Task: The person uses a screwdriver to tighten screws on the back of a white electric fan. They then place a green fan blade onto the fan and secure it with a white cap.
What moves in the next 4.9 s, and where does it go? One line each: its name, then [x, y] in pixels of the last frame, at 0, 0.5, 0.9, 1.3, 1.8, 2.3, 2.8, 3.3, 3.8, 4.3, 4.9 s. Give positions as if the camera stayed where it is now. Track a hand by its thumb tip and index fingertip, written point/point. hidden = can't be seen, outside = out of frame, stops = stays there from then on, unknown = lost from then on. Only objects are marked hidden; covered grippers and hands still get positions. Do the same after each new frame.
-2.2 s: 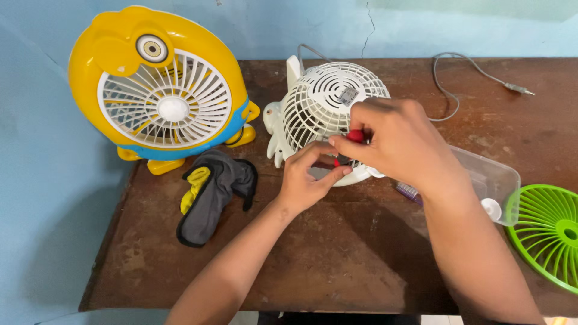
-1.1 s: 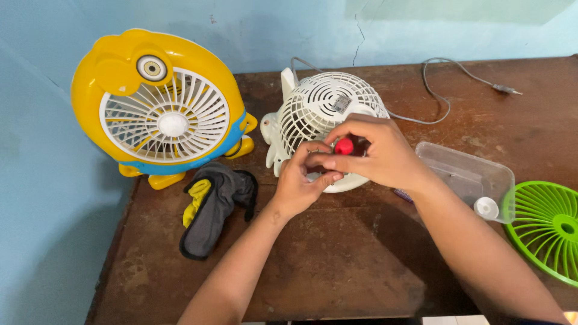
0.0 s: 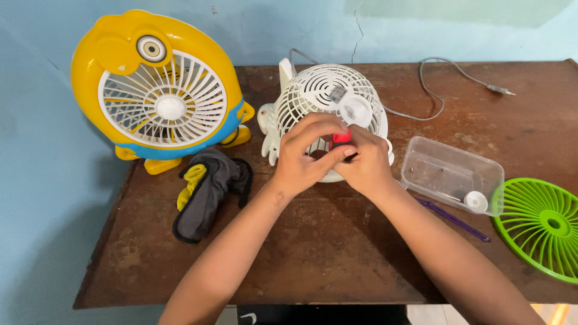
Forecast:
left hand: [348, 149]/[340, 127] [343, 153]/[336, 130] [331, 142]/[342, 130] [347, 158]/[342, 131] [339, 151]/[346, 134] [329, 145]/[344, 134] [345, 159]/[345, 134] [336, 155]/[341, 134] [334, 153]/[338, 132] [333, 150]/[336, 129] [343, 155]/[341, 131]
right hand: [330, 149]/[338, 137] [331, 161]/[338, 150] [333, 165]/[329, 151] [331, 164]/[332, 146] [334, 167]/[330, 148] [327, 168]/[330, 144] [323, 162]/[334, 145] [331, 170]/[329, 150] [322, 162]/[335, 152] [327, 166]/[328, 155] [327, 157]/[339, 148]

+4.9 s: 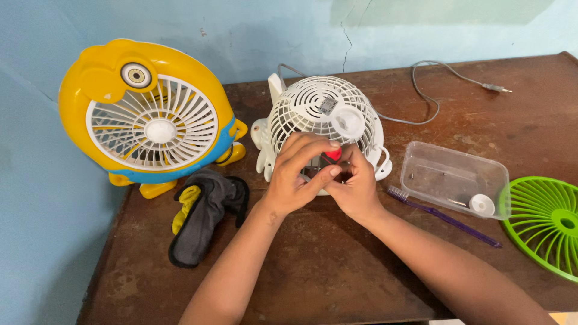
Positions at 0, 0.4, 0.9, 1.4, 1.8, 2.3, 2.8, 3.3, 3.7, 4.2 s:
red and black screwdriver: [331, 160] [331, 159] [328, 157] [333, 160] [331, 160] [328, 157] [324, 158] [326, 156] [350, 140] [421, 126]
left hand: [337, 170]/[333, 145] [329, 159]/[335, 140] [337, 168]/[332, 140] [328, 163]/[335, 142] [342, 172]/[336, 144] [325, 161]/[330, 140] [335, 168]/[331, 143] [321, 160]/[328, 135] [323, 168]/[333, 134] [363, 176]/[381, 157]
right hand: [323, 171]/[334, 161] [329, 175]/[330, 164] [328, 171]/[335, 160] [326, 176]/[329, 155] [329, 170]/[333, 156] [323, 172]/[326, 154] [323, 170]/[334, 164] [323, 172]/[329, 160] [340, 153]/[338, 142] [412, 136]/[408, 123]

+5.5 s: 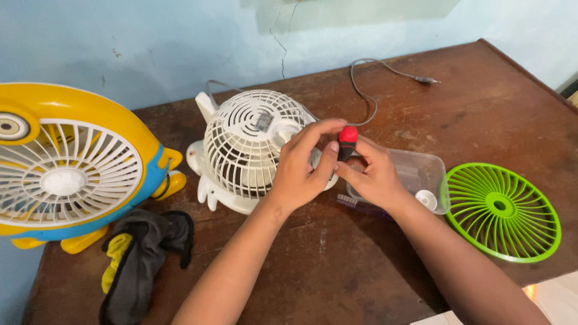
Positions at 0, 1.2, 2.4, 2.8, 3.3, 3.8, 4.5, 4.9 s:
red and black screwdriver: [344, 152] [338, 149] [359, 168] [351, 156] [351, 162] [356, 169] [243, 223] [239, 231]
small metal screw: hidden hidden hidden hidden hidden hidden [300, 181] [298, 195]
left hand: [334, 144]/[341, 124] [347, 152]/[354, 132] [369, 164]/[358, 140] [353, 172]/[351, 144] [348, 178]/[352, 155] [352, 186]/[356, 160] [234, 236]/[236, 216] [228, 241]/[234, 224]
right hand: [337, 165]/[335, 142] [339, 167]/[335, 154] [363, 167]/[356, 153] [384, 164]/[380, 152] [366, 181]/[359, 176] [367, 175]/[362, 167] [308, 176]/[302, 172] [308, 193]/[304, 186]

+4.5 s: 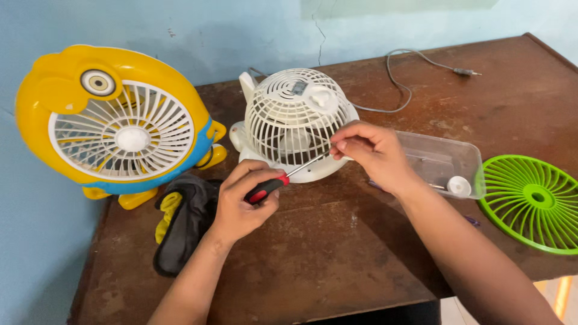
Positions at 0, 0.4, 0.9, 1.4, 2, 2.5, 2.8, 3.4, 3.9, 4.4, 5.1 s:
red and black screwdriver: [283, 180] [279, 186] [275, 187] [261, 176] [221, 162] [244, 157] [266, 146] [257, 150] [261, 151] stops
small metal screw: [333, 149] [331, 161] [326, 165] [320, 171] [276, 163] [289, 176] [301, 174] [307, 173] [302, 179] stops
left hand: [273, 192]/[278, 172] [268, 196]/[275, 178] [266, 199]/[274, 179] [256, 183]/[227, 164] [215, 161]/[180, 139] [250, 154]/[211, 115] [276, 145]/[239, 101] [262, 146]/[221, 106] [269, 148]/[228, 106] [271, 150]/[233, 111] [274, 150]/[240, 112]
right hand: [342, 145]/[335, 141] [341, 160]/[337, 153] [333, 166]/[333, 159] [328, 174]/[323, 169] [292, 188]/[280, 176] [331, 187]/[327, 177] [350, 170]/[343, 162] [310, 183]/[309, 171] [309, 181]/[303, 172] [310, 182]/[318, 171] [310, 183]/[315, 174]

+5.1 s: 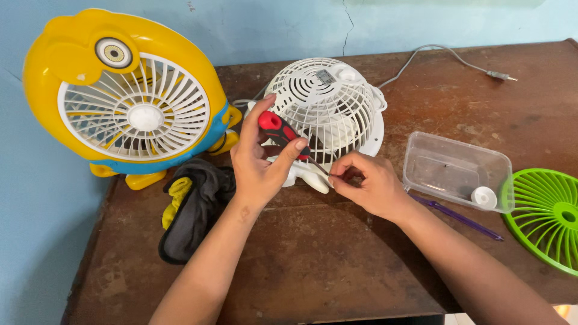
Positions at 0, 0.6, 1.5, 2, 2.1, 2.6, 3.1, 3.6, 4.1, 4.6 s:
red and black screwdriver: [294, 143] [289, 141] [302, 143] [317, 149] [324, 148] [341, 154] [345, 157] [344, 156] [339, 152] [335, 154]
left hand: [302, 142]/[271, 100] [296, 137]/[261, 95] [318, 150]/[291, 105] [333, 159]/[312, 111] [335, 162]/[321, 111] [353, 170]/[360, 139] [353, 177]/[356, 142] [358, 172]/[352, 143] [349, 172]/[345, 134] [334, 165]/[319, 115]
right hand: [333, 180]/[340, 172] [333, 178]/[341, 171] [334, 180]/[333, 169] [340, 175]/[334, 169] [340, 175]/[335, 164] [336, 180]/[337, 173] [336, 177]/[339, 147] [338, 167]/[347, 149] [343, 165]/[345, 144] [361, 168]/[361, 122]

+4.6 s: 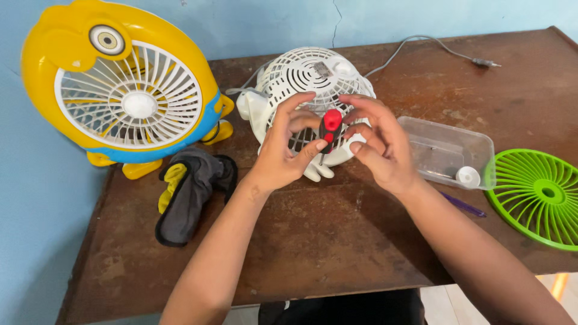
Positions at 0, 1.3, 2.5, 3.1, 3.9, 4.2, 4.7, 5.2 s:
left hand: [328, 145]/[313, 96] [335, 160]/[327, 109] [349, 152]/[339, 119] [344, 152]/[335, 127] [346, 151]/[334, 118] [328, 139]/[337, 117] [341, 143]/[333, 117] [345, 144]/[336, 117]
right hand: [353, 148]/[353, 103] [334, 129]/[340, 110] [321, 144]/[339, 123] [330, 154]/[330, 137] [328, 153]/[329, 131] [332, 151]/[327, 133] [331, 155]/[328, 133] [330, 149]/[328, 130]

